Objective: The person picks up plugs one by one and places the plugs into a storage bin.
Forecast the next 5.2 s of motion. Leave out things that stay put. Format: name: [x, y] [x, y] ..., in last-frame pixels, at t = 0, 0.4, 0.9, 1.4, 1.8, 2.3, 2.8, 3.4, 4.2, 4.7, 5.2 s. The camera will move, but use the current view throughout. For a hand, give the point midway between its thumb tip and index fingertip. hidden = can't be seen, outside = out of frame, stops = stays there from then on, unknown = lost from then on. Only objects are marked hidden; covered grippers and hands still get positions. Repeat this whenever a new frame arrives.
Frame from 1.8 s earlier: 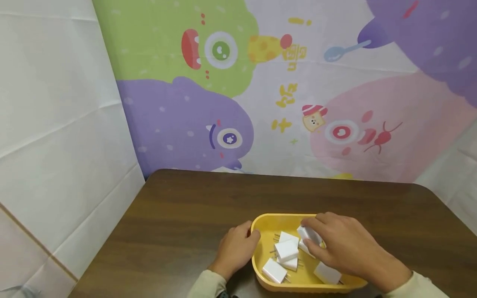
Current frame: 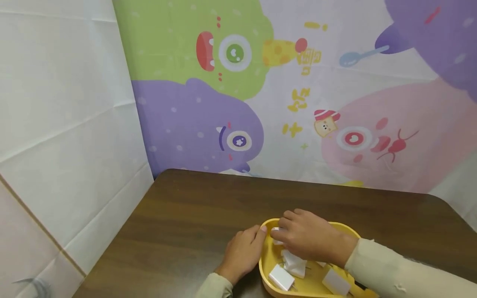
white plug adapter: [277, 236] [272, 246] stops
white plug adapter: hidden hidden hidden hidden hidden [366, 246] [366, 246] [366, 246] [366, 246] [370, 247] [375, 249]
right hand: [275, 235] [276, 235] [287, 241] [309, 241] [331, 238] [363, 238] [385, 244] [377, 243] [345, 236] [351, 242] [358, 242]

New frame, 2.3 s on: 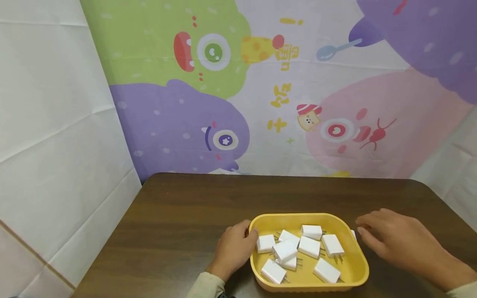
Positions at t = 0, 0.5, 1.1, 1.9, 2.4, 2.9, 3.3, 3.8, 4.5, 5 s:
white plug adapter: [353, 235] [353, 235] [353, 235] [353, 235] [356, 235] [361, 236] [367, 228] [367, 223] [352, 224] [341, 229]
right hand: [349, 227] [370, 231] [363, 231] [333, 227] [339, 232] [346, 231] [354, 223] [356, 219] [343, 219] [331, 226]

